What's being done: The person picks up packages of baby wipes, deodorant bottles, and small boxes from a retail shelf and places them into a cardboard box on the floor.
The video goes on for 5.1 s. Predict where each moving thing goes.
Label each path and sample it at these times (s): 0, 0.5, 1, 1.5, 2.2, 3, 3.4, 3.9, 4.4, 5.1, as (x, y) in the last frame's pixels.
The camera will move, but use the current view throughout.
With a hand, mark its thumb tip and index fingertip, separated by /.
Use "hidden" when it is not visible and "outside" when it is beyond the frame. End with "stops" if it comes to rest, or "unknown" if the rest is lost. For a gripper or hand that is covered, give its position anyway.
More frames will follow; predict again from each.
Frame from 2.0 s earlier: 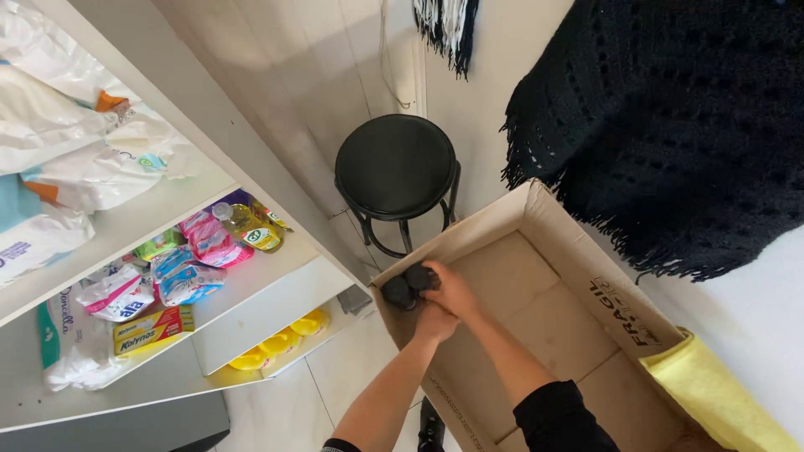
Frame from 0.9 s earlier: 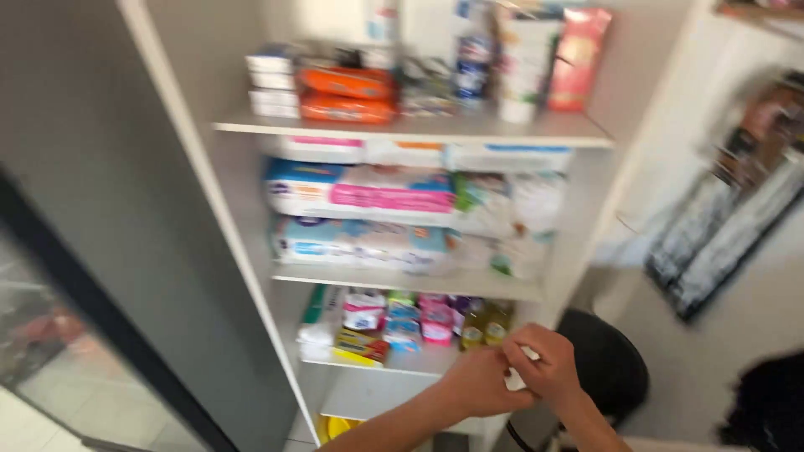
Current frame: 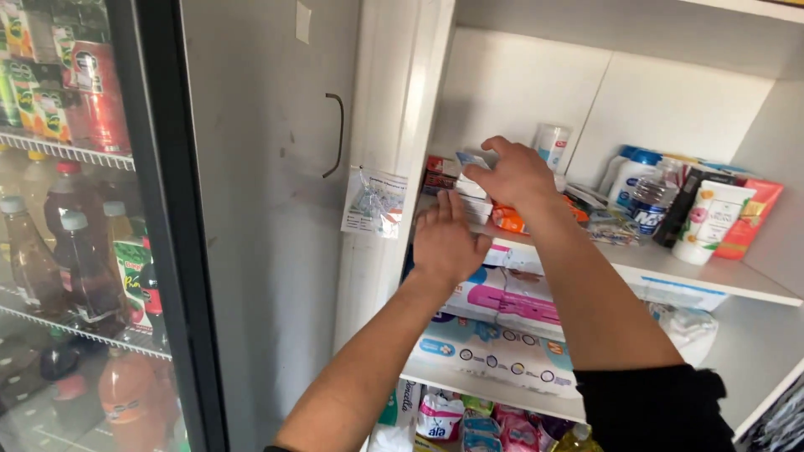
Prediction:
blue and white tissue pack: (475, 159) (468, 159) (589, 301) outside outside outside hidden hidden hidden hidden
left hand: (485, 238)/(452, 194) (489, 239)/(454, 194) (543, 315)/(520, 258) outside outside outside outside outside (517, 283)/(518, 263) (455, 179)/(457, 183)
right hand: (467, 170)/(484, 151) (459, 162)/(477, 156) (609, 321)/(625, 290) outside outside outside outside outside (574, 299)/(583, 302) (484, 189)/(477, 182)

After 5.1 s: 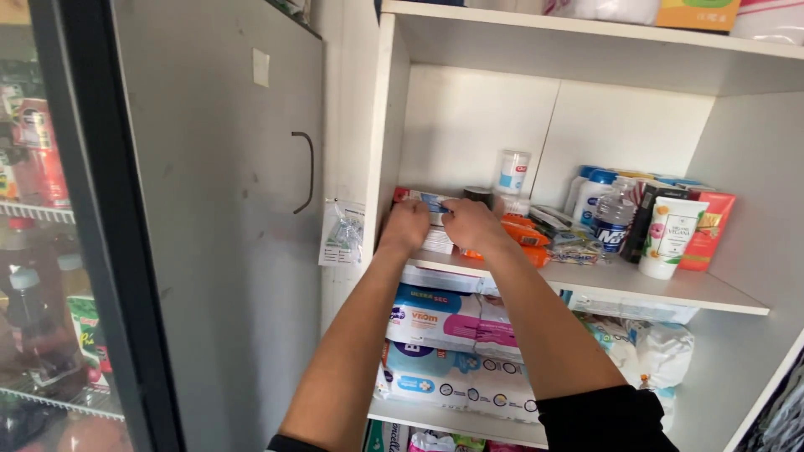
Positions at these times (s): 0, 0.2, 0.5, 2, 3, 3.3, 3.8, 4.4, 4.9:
blue and white tissue pack: (433, 203) (433, 197) (454, 193) outside hidden hidden hidden hidden hidden
white playing card box: (437, 234) (437, 234) (437, 234) (437, 234) (437, 234) (437, 234) (437, 234) (439, 231) (441, 205)
left hand: (423, 204)/(427, 208) (430, 204)/(429, 195) (444, 204)/(439, 188) outside outside outside outside (436, 235)/(420, 214) (442, 221)/(434, 203)
right hand: (446, 212)/(441, 206) (448, 208)/(441, 199) (476, 205)/(464, 191) outside outside outside outside (450, 249)/(450, 237) (461, 231)/(453, 211)

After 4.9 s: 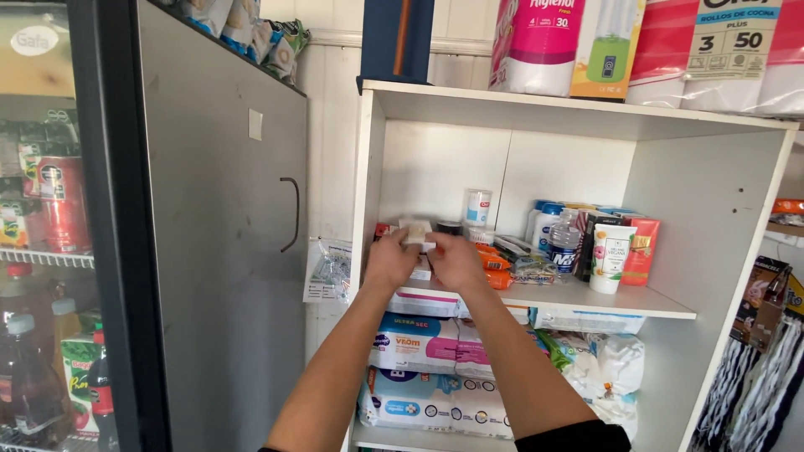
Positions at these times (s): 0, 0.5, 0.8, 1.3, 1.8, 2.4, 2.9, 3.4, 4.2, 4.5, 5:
white playing card box: (416, 234) (584, 248) outside outside outside outside outside stops
white playing card box: (421, 272) (421, 272) hidden hidden hidden hidden hidden hidden (418, 273) (414, 274) (409, 246)
left hand: (417, 246)/(410, 232) (567, 276)/(568, 246) outside outside outside outside outside outside (418, 276)/(401, 261) (408, 280)/(406, 264) (412, 262)/(405, 245)
right hand: (432, 253)/(425, 238) (591, 280)/(618, 242) outside outside outside outside outside outside (441, 289)/(431, 271) (423, 287)/(417, 265) (436, 263)/(440, 238)

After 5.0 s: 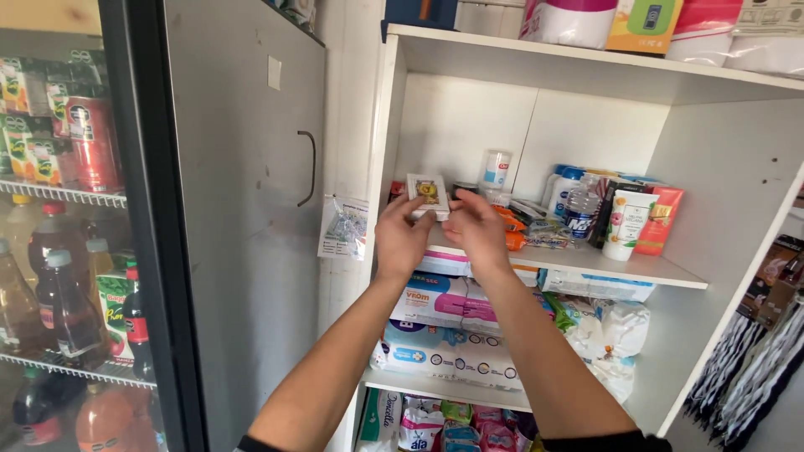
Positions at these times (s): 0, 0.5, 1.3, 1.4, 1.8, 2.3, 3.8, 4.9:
white playing card box: (427, 196) (641, 254) outside outside outside outside hidden hidden
orange wipes pack: (510, 222) (510, 222) (510, 222) (510, 222) (510, 222) (510, 222) (510, 222) (717, 312)
left hand: (429, 212)/(423, 197) (616, 288)/(616, 243) outside outside outside outside (487, 262)/(482, 230) (678, 324)/(691, 281)
right hand: (451, 214)/(456, 192) (652, 270)/(681, 230) outside outside outside outside (545, 259)/(550, 244) (760, 344)/(797, 308)

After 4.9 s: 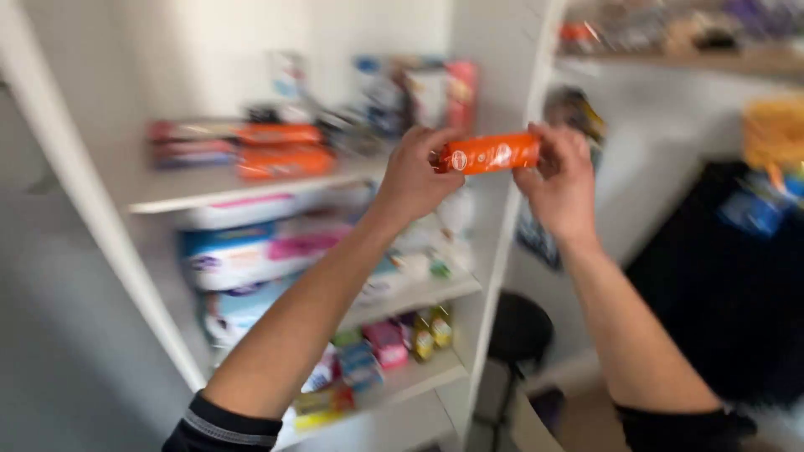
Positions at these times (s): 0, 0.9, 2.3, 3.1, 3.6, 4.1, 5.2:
orange wipes pack: (487, 154) outside outside hidden hidden hidden outside
orange wipes pack: (285, 162) (285, 162) (285, 162) (285, 162) (285, 162) (283, 173) (654, 364)
left hand: (458, 175)/(461, 132) outside outside (571, 375)/(566, 370) (284, 192)/(268, 170) (249, 185)/(244, 180) (626, 389)/(617, 377)
right hand: (516, 171)/(532, 131) outside outside (603, 372)/(592, 370) (354, 207)/(348, 194) (312, 173)/(320, 160) (662, 354)/(665, 340)

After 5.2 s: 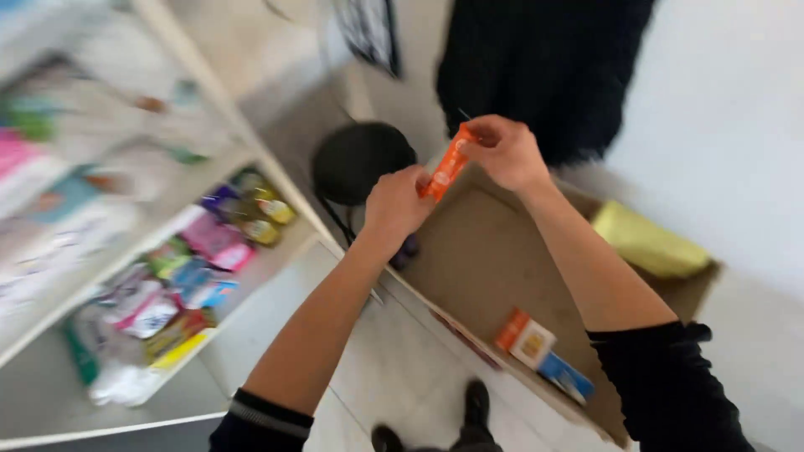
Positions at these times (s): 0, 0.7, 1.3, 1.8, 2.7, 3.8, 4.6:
orange wipes pack: (450, 164) (484, 322) (489, 327) (506, 329) hidden hidden hidden
orange wipes pack: outside outside outside outside outside outside (408, 44)
left hand: (431, 201)/(424, 191) (478, 323)/(476, 329) (478, 334)/(475, 335) (493, 325)/(488, 325) outside outside (386, 89)/(351, 42)
right hand: (458, 149)/(462, 130) (487, 310)/(488, 306) (491, 319)/(493, 313) (511, 303)/(512, 298) outside outside (443, 38)/(457, 6)

